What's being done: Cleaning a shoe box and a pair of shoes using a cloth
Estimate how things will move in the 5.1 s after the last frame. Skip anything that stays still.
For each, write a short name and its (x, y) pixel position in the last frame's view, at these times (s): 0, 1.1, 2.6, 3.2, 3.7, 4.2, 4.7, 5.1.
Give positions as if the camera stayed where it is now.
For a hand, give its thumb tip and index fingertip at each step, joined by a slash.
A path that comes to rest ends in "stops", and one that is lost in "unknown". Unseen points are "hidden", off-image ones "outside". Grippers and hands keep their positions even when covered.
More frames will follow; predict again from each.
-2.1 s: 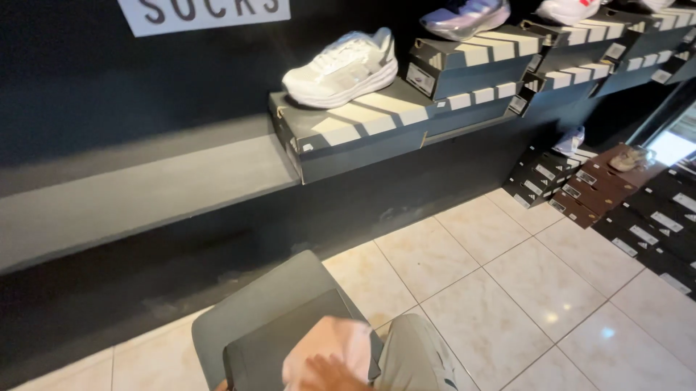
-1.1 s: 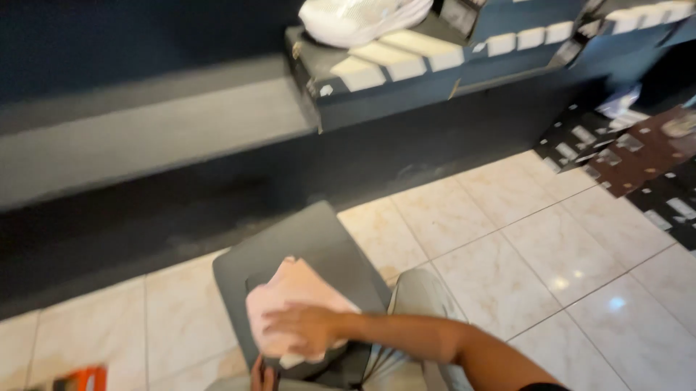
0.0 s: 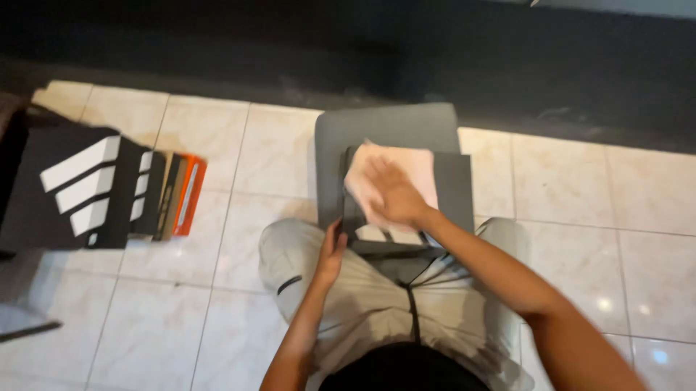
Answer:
pink cloth: (391, 182) (408, 157) (366, 188) (455, 213) (376, 180) (415, 158) (426, 265) (424, 160)
black shoe box with white stripes: (411, 202) (399, 204) (402, 212) (391, 201) (394, 201) (394, 200) (385, 207) (392, 204)
left hand: (346, 237)/(341, 221) (373, 268)/(359, 252) (356, 295)/(354, 291) (354, 218)/(326, 198) (343, 216)/(326, 200) (384, 289)/(382, 277) (353, 221)/(331, 198) (361, 219)/(340, 195)
right hand: (373, 204)/(368, 173) (380, 165)/(387, 149) (361, 201)/(347, 178) (450, 195)/(461, 206) (358, 192)/(359, 162) (405, 154)/(413, 144) (420, 246)/(428, 253) (434, 148)/(429, 150)

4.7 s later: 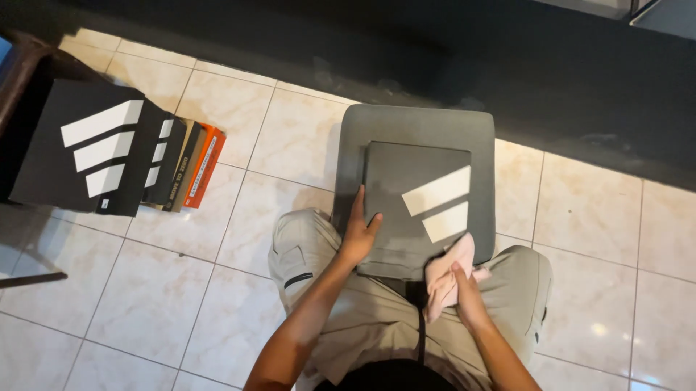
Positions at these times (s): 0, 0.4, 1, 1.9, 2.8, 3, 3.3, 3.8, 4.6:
pink cloth: (448, 274) (467, 163) (396, 228) (454, 179) (403, 206) (462, 218) (457, 250) (456, 278) (319, 213)
black shoe box with white stripes: (416, 206) (424, 205) (432, 213) (432, 220) (442, 224) (422, 208) (416, 228) (432, 226) (400, 231)
left hand: (380, 215)/(361, 187) (389, 214)/(371, 185) (334, 220)/(355, 195) (383, 243)/(374, 214) (360, 216)/(346, 192) (359, 197)/(355, 172) (363, 204)/(365, 187) (386, 261)/(375, 232) (295, 246)/(270, 212)
right hand: (446, 254)/(452, 261) (481, 152)/(474, 153) (369, 235)/(370, 211) (457, 161)/(471, 155) (388, 213)/(396, 188) (449, 216)/(472, 195) (484, 241)/(516, 240) (486, 258)/(482, 256) (336, 209)/(332, 185)

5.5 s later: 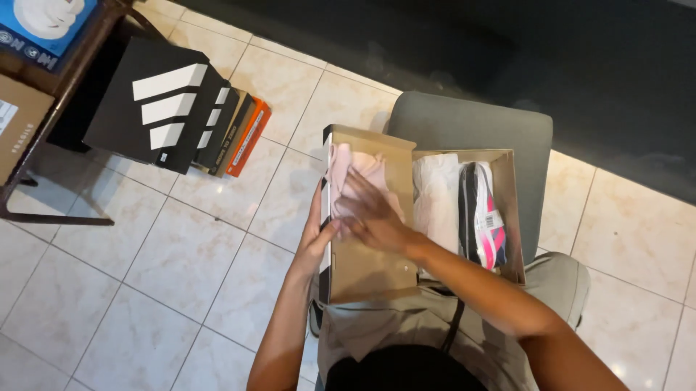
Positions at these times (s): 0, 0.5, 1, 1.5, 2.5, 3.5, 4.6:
pink cloth: (359, 185) (378, 256) (355, 228) (394, 170) (363, 212) (361, 239) (354, 211)
left hand: (337, 216)/(320, 179) (313, 205)/(301, 175) (316, 207)/(316, 177) (316, 212)/(310, 175) (316, 201)/(316, 178) (313, 211)/(309, 173) (316, 199)/(315, 165)
right hand: (342, 216)/(339, 191) (384, 281)/(387, 266) (338, 255)/(330, 226) (382, 182)/(372, 163) (341, 226)/(335, 205) (348, 262)/(331, 241) (336, 230)/(328, 207)

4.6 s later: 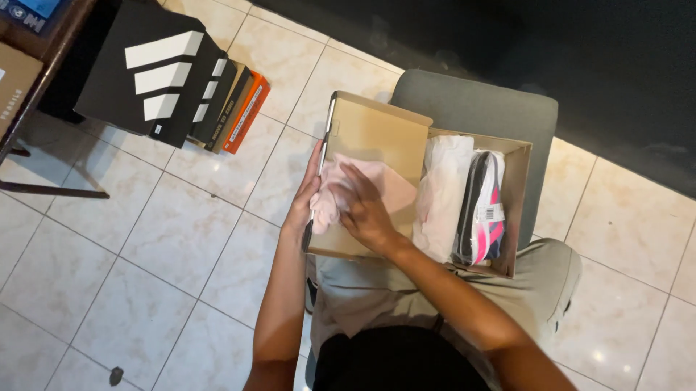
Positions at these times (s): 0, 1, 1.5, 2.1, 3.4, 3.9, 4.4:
pink cloth: (357, 193) (353, 135) (424, 265) (430, 211) (489, 201) (466, 164) (496, 225)
black shoe box with white stripes: (426, 195) (425, 192) (455, 206) (472, 193) (484, 185) (483, 181) (487, 185)
left hand: (318, 180)/(318, 145) (331, 185)/(312, 144) (333, 197)/(346, 150) (399, 241)/(397, 212) unknown
right hand: (338, 211)/(330, 188) (334, 146)/(335, 123) (420, 286)/(420, 258) (407, 234)/(410, 208) (457, 209)/(476, 182) (437, 170)/(441, 144) (512, 224)/(505, 215)

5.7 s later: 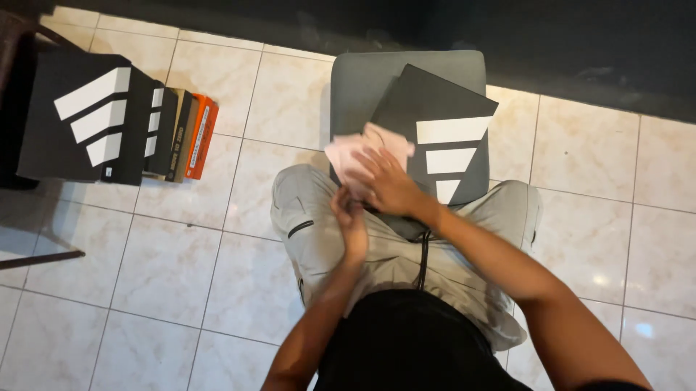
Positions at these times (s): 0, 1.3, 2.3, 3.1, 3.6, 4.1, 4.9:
pink cloth: (368, 157) (448, 96) (467, 217) (438, 204) (477, 264) (465, 239) (443, 283)
black shoe box with white stripes: (426, 143) (418, 168) (400, 201) (412, 179) (416, 172) (420, 160) (421, 176)
grey and pink sneaker: hidden hidden hidden hidden (405, 196) (411, 197) (377, 215)
left hand: (358, 201)/(341, 188) (362, 179)/(345, 155) (354, 216)/(347, 196) (351, 190)/(345, 191) (345, 132)/(347, 106) (342, 113)/(351, 93) (355, 194)/(395, 188)
right hand: (362, 193)/(347, 170) (450, 92)/(456, 101) (456, 209)/(457, 215) (428, 238)/(425, 221) (458, 227)/(457, 211) (452, 212)/(454, 186) (435, 221)/(415, 216)

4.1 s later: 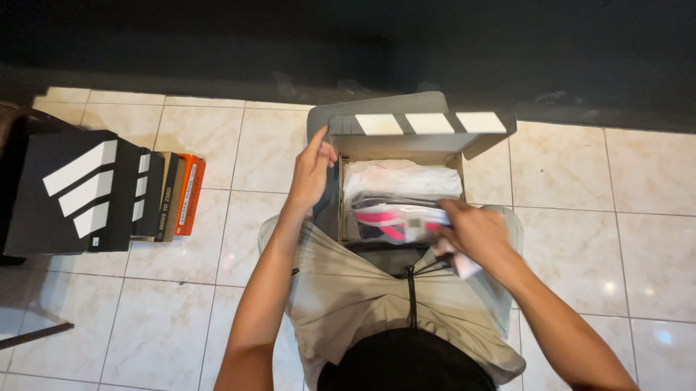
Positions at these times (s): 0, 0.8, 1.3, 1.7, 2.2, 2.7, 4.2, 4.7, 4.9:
pink cloth: (459, 258) (441, 306) (389, 216) (399, 209) (431, 228) (419, 187) (394, 200) (401, 208) (407, 182)
grey and pink sneaker: (400, 222) (369, 244) (384, 263) (382, 271) (391, 206) (389, 246) (384, 238) (401, 263) (394, 249)
left hand: (324, 149)/(331, 129) (345, 225)/(384, 215) (365, 229)/(387, 249) (361, 235)/(398, 239) (340, 207)/(345, 184) (378, 220)/(381, 211) (367, 222)/(388, 218) (389, 245)/(388, 230) (381, 237)/(395, 232)
right hand: (443, 232)/(442, 207) (425, 244)/(407, 240) (400, 255)/(381, 235) (400, 205)/(384, 197) (410, 276)/(428, 226) (400, 228)/(396, 198) (402, 247)/(381, 217) (395, 211)/(388, 213) (425, 172)/(415, 178)

